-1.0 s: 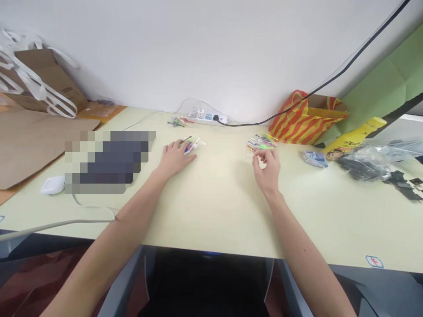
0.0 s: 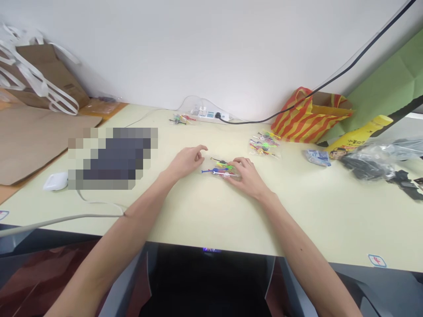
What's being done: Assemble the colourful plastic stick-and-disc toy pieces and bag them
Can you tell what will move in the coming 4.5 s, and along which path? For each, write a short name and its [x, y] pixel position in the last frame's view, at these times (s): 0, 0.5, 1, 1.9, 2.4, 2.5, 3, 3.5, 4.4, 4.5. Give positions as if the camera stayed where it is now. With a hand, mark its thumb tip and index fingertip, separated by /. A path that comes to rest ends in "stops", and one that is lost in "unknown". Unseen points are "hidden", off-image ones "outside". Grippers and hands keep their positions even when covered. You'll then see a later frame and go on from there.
clear plastic bag: [218, 167] [222, 165] [224, 165] [225, 161] [223, 160] [221, 159] [215, 155] [223, 159] [222, 168] [222, 168]
left hand: [204, 158]/[208, 152] [217, 154]/[214, 147] [214, 152]/[213, 147] [234, 178]/[235, 161] [232, 173]/[230, 159] [230, 170]/[228, 157] [223, 160]/[220, 151] [226, 169]/[225, 152] [220, 177]/[223, 158] [219, 177]/[222, 158]
right hand: [226, 178]/[226, 166] [221, 180]/[231, 147] [222, 178]/[229, 149] [218, 181]/[232, 148] [218, 181]/[233, 148] [217, 182]/[233, 147] [227, 173]/[236, 146] [239, 162]/[234, 153] [235, 169]/[234, 167] [236, 169]/[237, 170]

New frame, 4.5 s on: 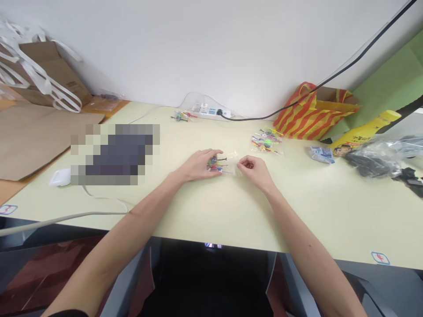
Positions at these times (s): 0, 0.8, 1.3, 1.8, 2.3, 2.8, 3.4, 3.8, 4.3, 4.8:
clear plastic bag: [223, 165] [223, 166] [224, 163] [234, 165] [216, 151] [196, 142] [191, 142] stops
bunch of colourful stick-and-disc pieces: hidden hidden hidden [237, 169] [239, 171] [236, 171] [239, 175] [253, 174] [267, 174] [267, 174]
green plastic disc: hidden hidden hidden hidden [235, 162] [235, 162] [232, 161] [223, 164] [226, 157] [228, 160]
white plastic stick: hidden hidden hidden hidden [228, 175] [228, 175] [232, 175] [245, 174] hidden hidden
white plastic disc: hidden hidden hidden hidden [231, 175] [231, 175] [236, 175] [250, 175] hidden hidden
red plastic stick: hidden hidden hidden hidden [241, 178] [241, 178] [244, 176] [249, 177] [257, 179] [265, 181]
red plastic disc: hidden hidden hidden hidden [238, 177] [238, 177] [243, 176] [255, 175] hidden hidden
left hand: [220, 174]/[223, 154] [220, 175]/[224, 157] [216, 170]/[223, 156] [215, 164]/[230, 157] [203, 154]/[211, 138] [191, 153]/[188, 135] [228, 162]/[234, 159] [222, 167]/[224, 167] [228, 162]/[225, 163] [231, 163]/[224, 166]
right hand: [238, 166]/[238, 167] [232, 165]/[231, 169] [240, 163]/[240, 164] [252, 153]/[249, 161] [250, 154]/[246, 157] [236, 166]/[234, 160] [234, 180]/[231, 178] [246, 178]/[247, 178] [228, 169]/[227, 158] [229, 165]/[227, 159]

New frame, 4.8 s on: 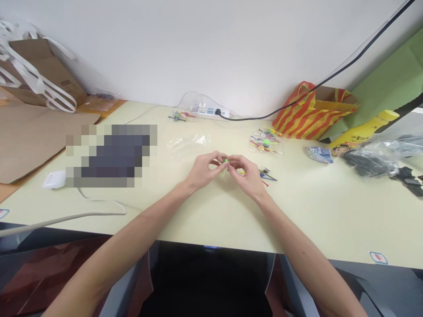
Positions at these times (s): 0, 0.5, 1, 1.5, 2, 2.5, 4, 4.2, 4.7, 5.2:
clear plastic bag: [188, 143] [188, 143] [188, 143] [188, 143] [188, 143] [188, 145] [192, 152] [193, 154] [187, 153] [174, 176]
green plastic disc: [227, 161] [227, 164] [228, 165] [212, 162] [213, 166] stops
green plastic stick: [227, 167] [228, 166] [232, 167] [225, 166] [221, 176] stops
left hand: [229, 164]/[223, 167] [231, 168]/[230, 162] [231, 169]/[232, 164] [217, 167]/[217, 164] [218, 172]/[220, 166] [195, 151]/[192, 138] [200, 158]/[194, 138] [196, 163]/[196, 151] [187, 138]/[188, 142] [183, 128]/[183, 130]
right hand: [228, 166]/[225, 160] [227, 171]/[227, 165] [233, 170]/[234, 170] [230, 171]/[224, 170] [226, 170]/[225, 167] [251, 160]/[249, 163] [244, 165]/[246, 170] [245, 164]/[247, 169] stops

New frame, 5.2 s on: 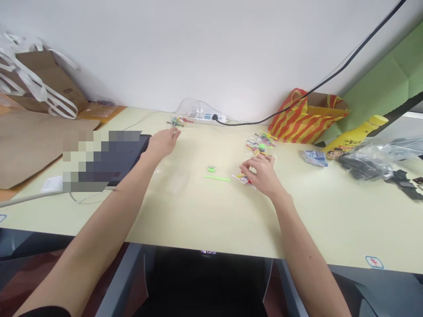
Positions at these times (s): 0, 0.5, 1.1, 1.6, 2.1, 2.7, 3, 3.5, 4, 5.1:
clear plastic bag: [171, 180] [145, 224] [143, 224] [180, 172] [180, 164] [175, 154] stops
green plastic stick: [217, 178] [217, 178] [217, 178] [217, 178] [217, 178] [217, 178] [217, 178] [216, 178] hidden [208, 173]
white plastic disc: [244, 180] [244, 180] [244, 180] [244, 180] [244, 180] [244, 180] [244, 180] [242, 178] [239, 174] [237, 174]
left hand: [180, 134]/[180, 135] [188, 165]/[194, 158] [170, 197]/[185, 187] [188, 162]/[187, 151] [187, 167]/[193, 155] [191, 154]/[192, 142] [208, 155]/[213, 153] [214, 181]/[218, 177] [218, 168]/[222, 174] [217, 177]/[219, 178]
right hand: [242, 167]/[244, 174] [241, 167]/[243, 174] [242, 166]/[244, 173] [246, 165]/[247, 172] [249, 165]/[249, 172] [240, 175]/[243, 175] [238, 185]/[241, 183] [236, 181]/[241, 180] [233, 173]/[238, 174] [232, 169]/[237, 172]

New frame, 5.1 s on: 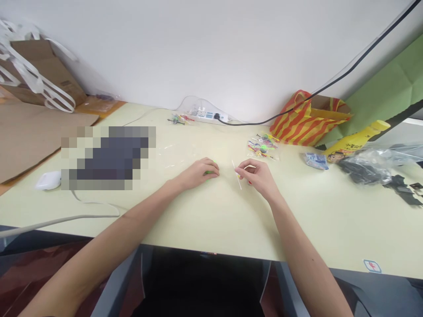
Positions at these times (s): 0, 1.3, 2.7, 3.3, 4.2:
white plastic stick: [237, 175] [222, 175] [230, 178] [232, 181] [232, 176]
white plastic disc: [240, 174] [225, 175] [227, 177] [229, 177] [220, 165]
left hand: [219, 177]/[220, 178] [226, 178]/[228, 177] [227, 181]/[229, 175] [227, 183]/[229, 175] [221, 169]/[221, 163]
right hand: [235, 170]/[240, 173] [235, 164]/[231, 166] [228, 175]/[229, 173] [230, 177]/[230, 175] [233, 173]/[234, 176]

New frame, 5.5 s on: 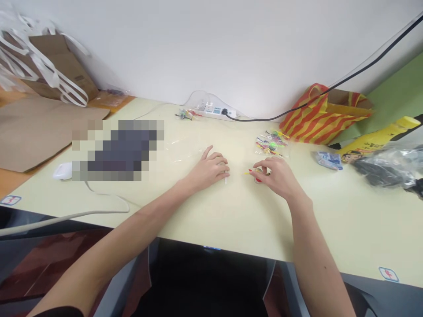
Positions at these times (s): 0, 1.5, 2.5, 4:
white plastic stick: [226, 177] [224, 163] stops
red plastic stick: [257, 179] [248, 181] [235, 168] [245, 167]
red plastic disc: [258, 180] [244, 179] [233, 168] [225, 160]
left hand: [228, 175]/[229, 174] [242, 184]/[245, 178] [232, 173]/[236, 167] [228, 165]/[226, 161]
right hand: [252, 172]/[254, 172] [248, 167]/[247, 169] [237, 167]/[235, 168] [243, 164]/[245, 166]

